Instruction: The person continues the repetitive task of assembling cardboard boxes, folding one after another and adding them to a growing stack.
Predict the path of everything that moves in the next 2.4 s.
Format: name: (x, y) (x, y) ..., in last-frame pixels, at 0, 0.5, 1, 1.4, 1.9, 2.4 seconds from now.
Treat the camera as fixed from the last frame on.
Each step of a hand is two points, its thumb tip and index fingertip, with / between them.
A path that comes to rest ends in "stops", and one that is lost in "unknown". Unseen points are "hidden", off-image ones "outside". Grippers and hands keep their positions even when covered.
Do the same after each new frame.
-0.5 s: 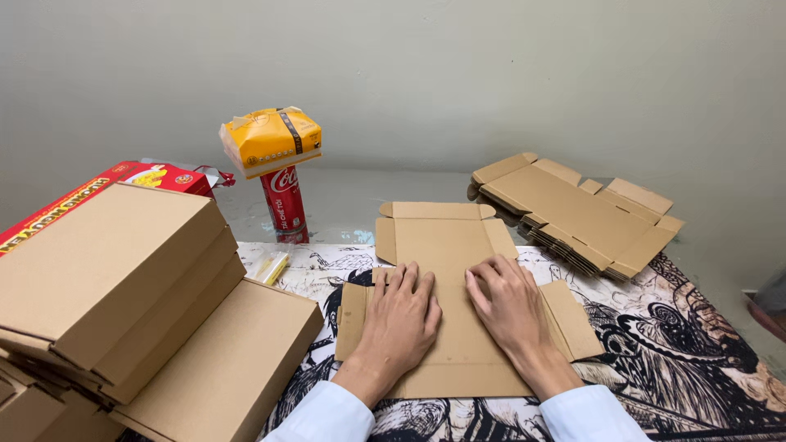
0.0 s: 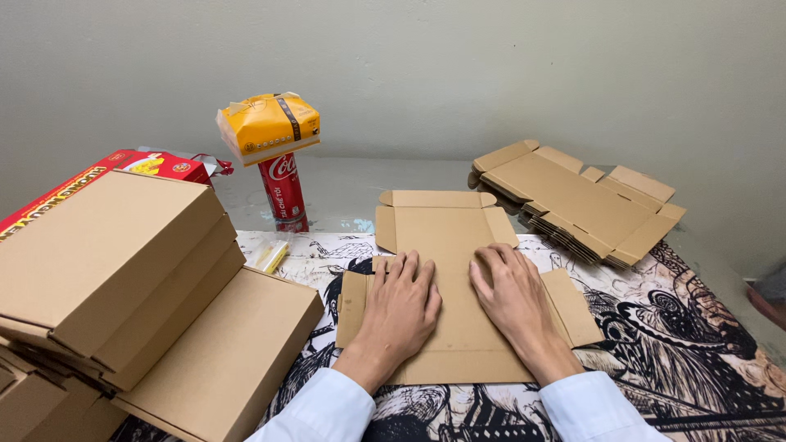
flat unfolded cardboard box blank: (450, 285) (450, 285) (450, 285) (454, 287) (462, 292) (470, 309)
left hand: (434, 293)/(432, 269) (436, 293)/(434, 268) (437, 294)/(435, 270) (430, 291)/(422, 264) (438, 301)/(430, 270) (446, 314)/(436, 282)
right hand: (472, 268)/(476, 258) (479, 267)/(479, 259) (480, 270)/(481, 257) (495, 272)/(503, 250) (501, 276)/(508, 271) (492, 250)/(499, 244)

